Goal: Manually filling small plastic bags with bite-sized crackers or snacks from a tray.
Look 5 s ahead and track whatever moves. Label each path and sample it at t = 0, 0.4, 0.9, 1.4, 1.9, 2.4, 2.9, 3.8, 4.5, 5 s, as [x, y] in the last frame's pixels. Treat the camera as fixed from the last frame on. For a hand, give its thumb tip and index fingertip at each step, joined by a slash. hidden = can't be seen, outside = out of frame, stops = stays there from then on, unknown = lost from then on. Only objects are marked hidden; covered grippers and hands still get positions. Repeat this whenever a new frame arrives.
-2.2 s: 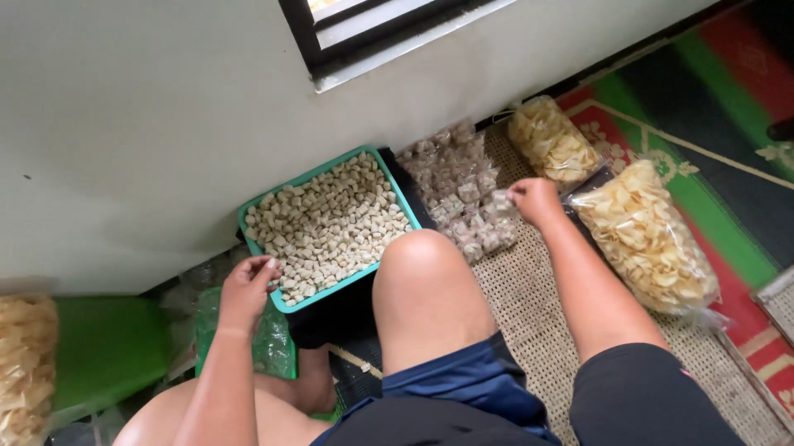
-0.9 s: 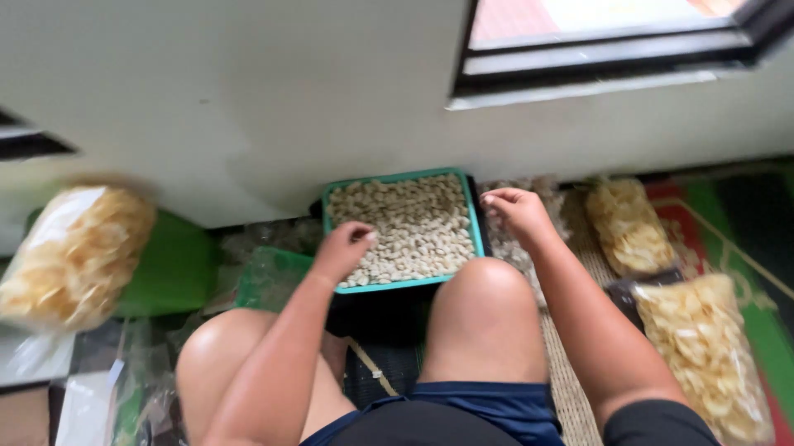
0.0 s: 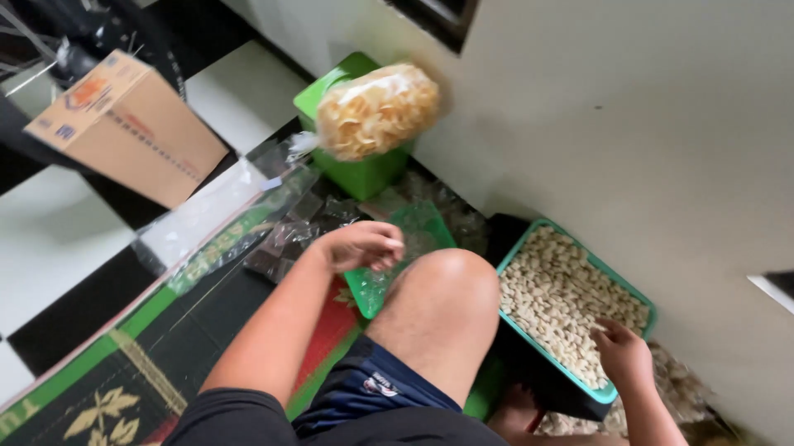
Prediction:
small clear plastic bag: hidden hidden hidden hidden [391, 275] [423, 238] [589, 247] [640, 264] [629, 266] [618, 290]
left hand: [399, 249]/[395, 254] [318, 296]/[316, 301] [363, 280]/[370, 276] [408, 300]/[413, 270] [392, 286]/[388, 279] [426, 214]/[422, 225] [612, 206]/[597, 219] [632, 240]/[622, 246] [611, 233]/[611, 241] [621, 309]/[641, 268]
right hand: [595, 330]/[594, 323] [586, 346]/[592, 335] [590, 367]/[594, 355] [595, 368]/[598, 357] [595, 366]/[595, 355] [577, 307]/[584, 298] [610, 262]/[609, 249] [661, 282]/[663, 275] [656, 302]/[663, 273] [629, 307]/[626, 282]

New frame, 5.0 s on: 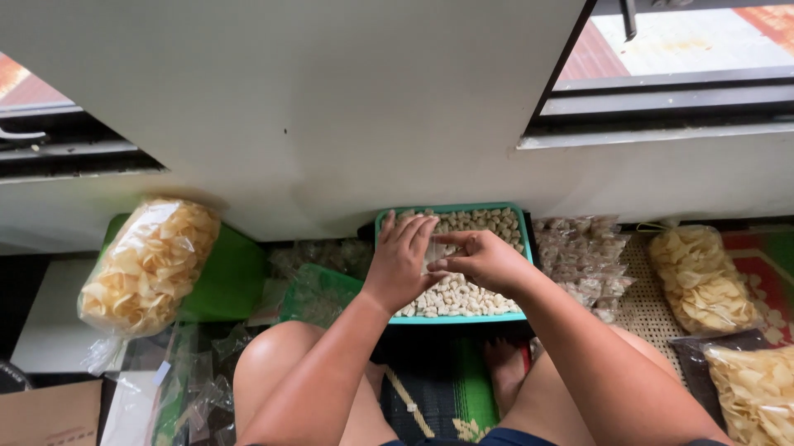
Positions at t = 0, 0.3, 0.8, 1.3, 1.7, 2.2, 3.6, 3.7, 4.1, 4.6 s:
small clear plastic bag: [434, 253] [422, 250] [391, 240] [372, 243] [369, 244] [392, 242] [390, 238] [385, 237] [381, 239] [377, 239]
left hand: [452, 264]/[437, 218] [433, 262]/[425, 235] [411, 238]/[395, 232] [392, 244]/[379, 235] [384, 249]/[374, 239] [404, 245]/[394, 239] [400, 237]/[392, 232] [398, 239]/[387, 232] [395, 241]/[383, 234] [392, 240]/[380, 235]
right hand: [445, 264]/[437, 239] [436, 256]/[424, 234] [453, 234]/[454, 230] [422, 239]/[418, 227] [415, 246]/[415, 233] [425, 227]/[429, 217] [439, 231]/[435, 224] [436, 238]/[435, 230] [451, 234]/[454, 229] [445, 240]/[447, 232]

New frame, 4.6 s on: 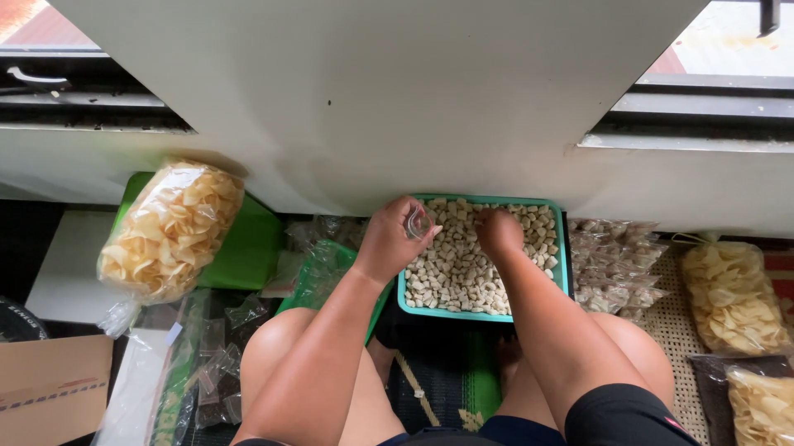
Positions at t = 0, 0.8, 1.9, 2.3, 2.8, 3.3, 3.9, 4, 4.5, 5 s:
small clear plastic bag: [417, 223] [455, 240] [424, 232] [410, 236] [405, 235] [425, 230] [460, 252] [455, 249] [426, 235] [401, 228]
left hand: [433, 225]/[421, 219] [471, 248]/[456, 236] [435, 239]/[431, 229] [427, 245]/[425, 232] [418, 244]/[415, 223] [439, 238]/[430, 224] [462, 257]/[460, 246] [457, 255]/[456, 246] [435, 236]/[430, 234] [412, 232]/[402, 228]
right hand: [477, 227]/[478, 219] [468, 247]/[471, 237] [453, 230]/[452, 224] [436, 253]/[437, 248] [434, 254]/[436, 253] [455, 223]/[457, 213] [453, 251]/[458, 247] [451, 246]/[455, 243] [429, 231]/[424, 235] [448, 256]/[451, 259]

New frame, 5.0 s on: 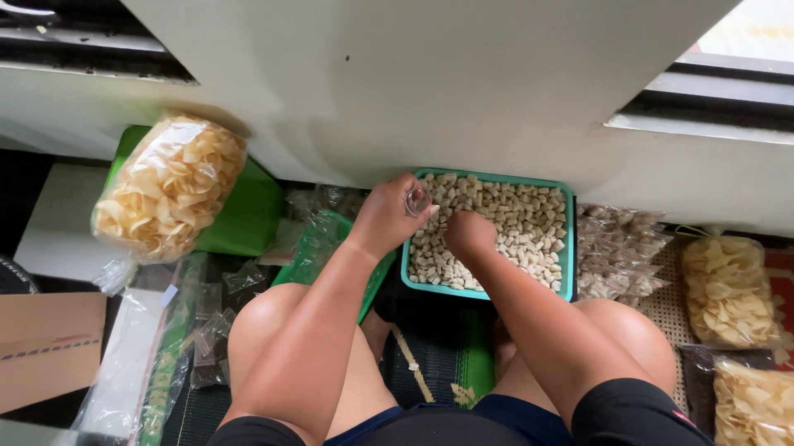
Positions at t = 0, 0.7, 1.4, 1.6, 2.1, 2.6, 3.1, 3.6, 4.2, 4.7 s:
small clear plastic bag: [417, 201] [428, 200] [426, 207] [438, 211] [468, 235] [436, 207] [421, 205] [416, 204] [456, 223] [455, 223]
left hand: [428, 206]/[418, 201] [440, 206]/[430, 202] [439, 216]/[427, 209] [449, 214]/[440, 213] [482, 251]/[468, 238] [451, 218]/[439, 208] [433, 209]/[424, 205] [427, 207]/[417, 204] [471, 228]/[457, 226] [462, 235]/[457, 229]
right hand: [455, 234]/[458, 237] [459, 222]/[457, 217] [452, 216]/[457, 208] [467, 211]/[467, 195] [465, 245]/[462, 242] [472, 198]/[471, 190] [445, 243]/[449, 243] [446, 223]/[448, 216] [462, 222]/[467, 211] [454, 232]/[457, 228]

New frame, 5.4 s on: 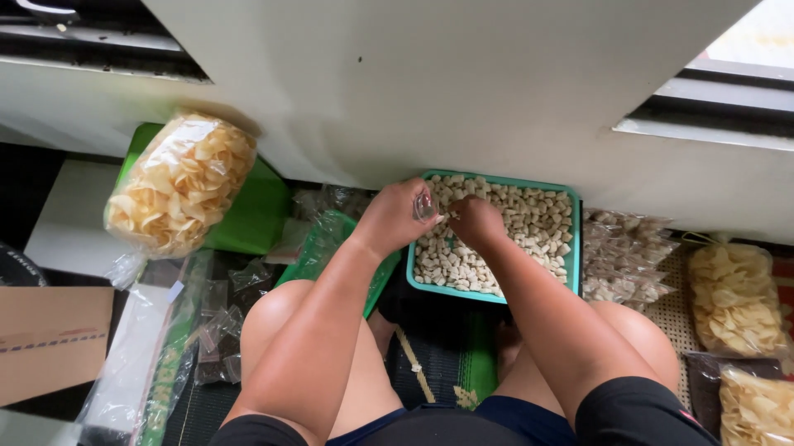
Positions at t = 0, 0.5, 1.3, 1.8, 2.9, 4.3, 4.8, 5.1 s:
small clear plastic bag: [424, 207] [423, 210] [476, 233] [487, 242] [422, 205] [457, 220] [441, 220] [441, 228]
left hand: [437, 212]/[426, 209] [437, 216]/[425, 213] [495, 253]/[480, 241] [497, 262]/[492, 255] [435, 219]/[427, 205] [472, 237]/[463, 225] [457, 234]/[449, 223] [456, 251]/[453, 231]
right hand: [447, 218]/[449, 209] [449, 218]/[452, 209] [478, 245]/[476, 235] [483, 256]/[480, 254] [462, 237]/[459, 230] [475, 216]/[471, 207] [465, 229]/[461, 219] [465, 228]/[465, 225]

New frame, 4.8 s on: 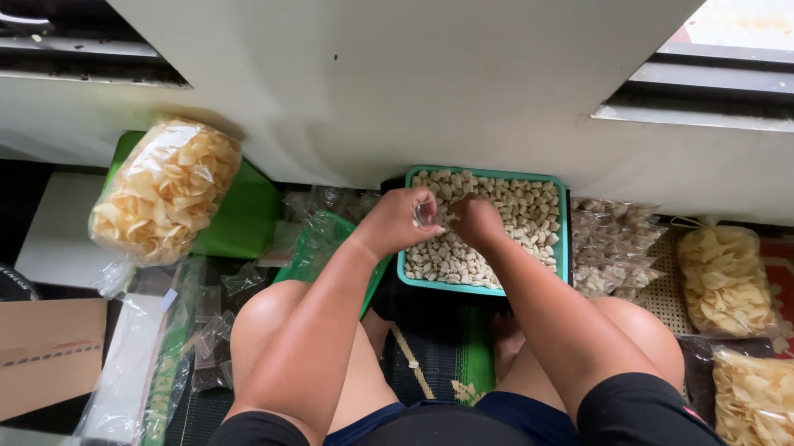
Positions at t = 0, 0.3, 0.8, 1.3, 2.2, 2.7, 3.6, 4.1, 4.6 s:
small clear plastic bag: [424, 213] [425, 221] [428, 213] [449, 220] [417, 211] [422, 223] [426, 208] [440, 226] [450, 225]
left hand: [440, 226]/[433, 216] [441, 243]/[436, 223] [441, 217]/[437, 213] [459, 233]/[452, 228] [434, 221]/[428, 211] [448, 242]/[439, 222] [444, 228]/[423, 206] [450, 235]/[448, 201] [458, 215]/[456, 214]
right hand: [453, 222]/[449, 213] [453, 222]/[453, 219] [453, 199]/[456, 188] [444, 230]/[446, 221] [457, 208]/[459, 208] [463, 224]/[462, 232] [437, 197]/[440, 189] [457, 222]/[455, 213] [455, 222]/[456, 205]

